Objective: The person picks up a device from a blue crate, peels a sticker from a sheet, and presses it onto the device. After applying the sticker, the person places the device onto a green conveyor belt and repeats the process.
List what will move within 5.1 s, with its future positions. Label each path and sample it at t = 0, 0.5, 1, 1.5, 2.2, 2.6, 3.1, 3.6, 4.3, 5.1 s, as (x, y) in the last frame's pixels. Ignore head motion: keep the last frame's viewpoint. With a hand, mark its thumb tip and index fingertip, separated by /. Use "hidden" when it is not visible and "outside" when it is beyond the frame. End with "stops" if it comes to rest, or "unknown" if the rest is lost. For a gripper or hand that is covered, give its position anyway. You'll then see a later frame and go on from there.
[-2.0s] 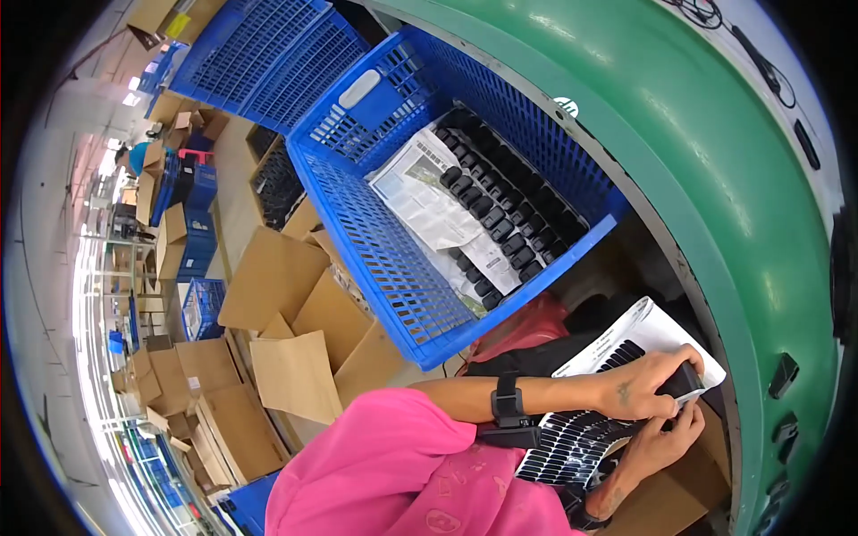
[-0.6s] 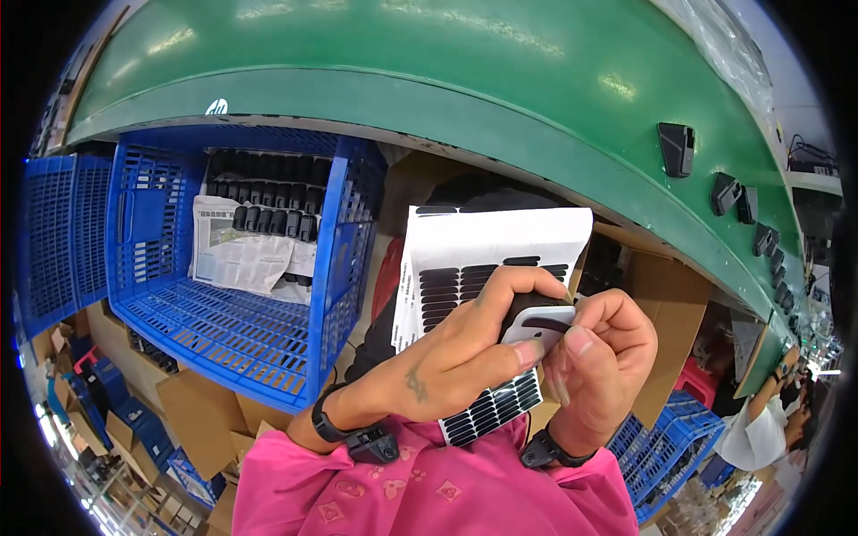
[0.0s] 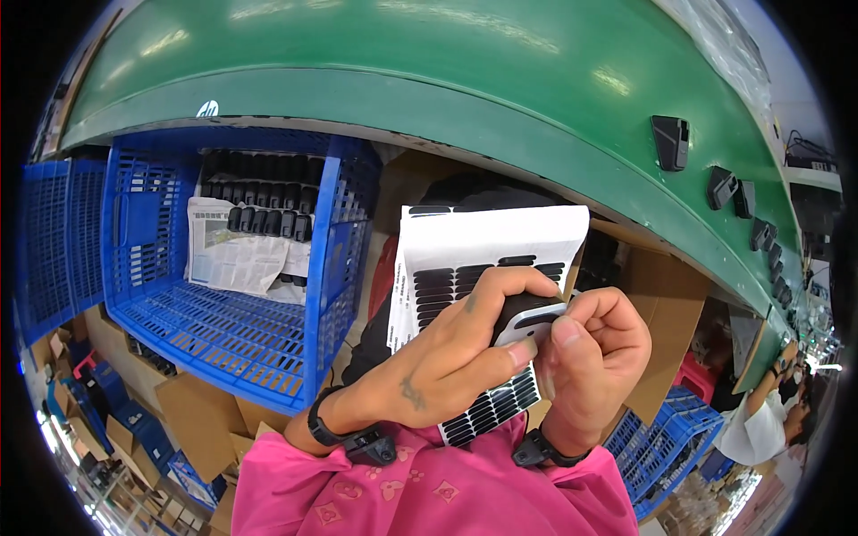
black device with grey base: (528, 322) (501, 315) (465, 379) (397, 304) (416, 289) (371, 326) (516, 369) stops
black oblong sticker: (536, 319) (505, 286) hidden hidden hidden hidden hidden hidden hidden hidden
black oblong sticker: hidden hidden hidden hidden hidden hidden (532, 377) (527, 366) (518, 366) (515, 360)
left hand: (527, 350)/(544, 284) (504, 317)/(512, 258) (487, 400)/(492, 340) (413, 307)/(431, 282) (433, 292)/(451, 265) (383, 325)/(393, 279) (522, 395)/(537, 335) (522, 387)/(532, 330) (503, 395)/(521, 331) (505, 386)/(517, 325)
right hand: (563, 320)/(571, 317) (567, 308)/(566, 320) (495, 379)/(501, 359) (463, 291)/(468, 259) (443, 283)/(453, 273) (504, 306)/(509, 302) (562, 383)/(566, 374) (560, 373)/(564, 364) (548, 369)/(554, 361) (541, 361)/(552, 356)

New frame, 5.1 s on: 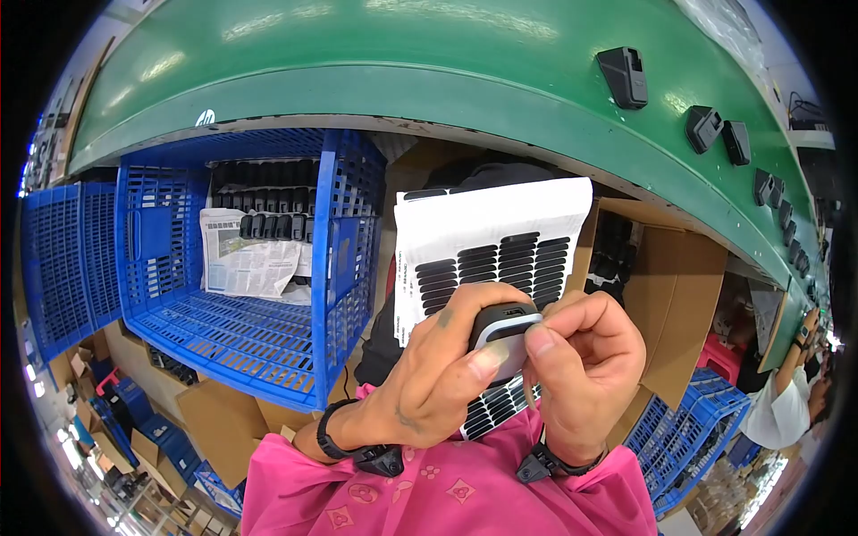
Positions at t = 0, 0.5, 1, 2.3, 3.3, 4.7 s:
black device with grey base: (505, 338) (473, 334) (243, 243) hidden hidden hidden
black device with grey base: (623, 78) (623, 78) (623, 78) (623, 78) (417, 280) (532, 307)
black oblong sticker: (509, 331) (481, 307) hidden hidden hidden hidden
left hand: (494, 355)/(513, 296) (462, 319)/(497, 285) (245, 236)/(248, 233) (370, 157)/(361, 121) (432, 306)/(431, 234) (546, 324)/(544, 262)
right hand: (537, 331)/(550, 325) (529, 303)/(531, 302) (687, 199)/(664, 189) (650, 210)/(624, 203) (480, 251)/(502, 222) (587, 306)/(591, 304)

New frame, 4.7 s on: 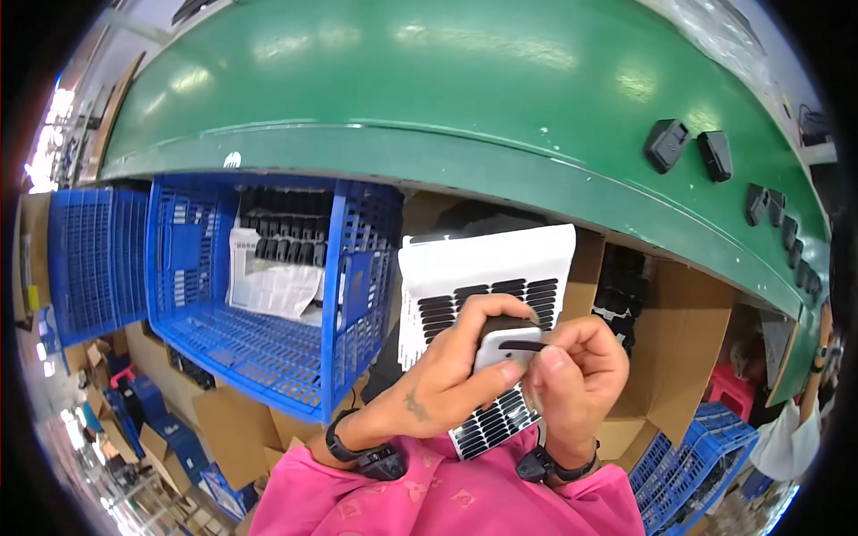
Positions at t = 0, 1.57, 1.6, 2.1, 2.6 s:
black device with grey base: (507, 347) (513, 357) (513, 357) (513, 357) (489, 341)
black oblong sticker: (521, 346) (519, 352) (519, 353) (520, 352) (487, 318)
left hand: (512, 364)/(518, 307) (517, 377)/(525, 315) (517, 377)/(526, 315) (522, 375)/(526, 318) (498, 343)/(494, 285)
right hand: (549, 350)/(554, 348) (549, 355)/(555, 353) (550, 354)/(554, 353) (545, 353)/(554, 349) (512, 348)/(517, 343)

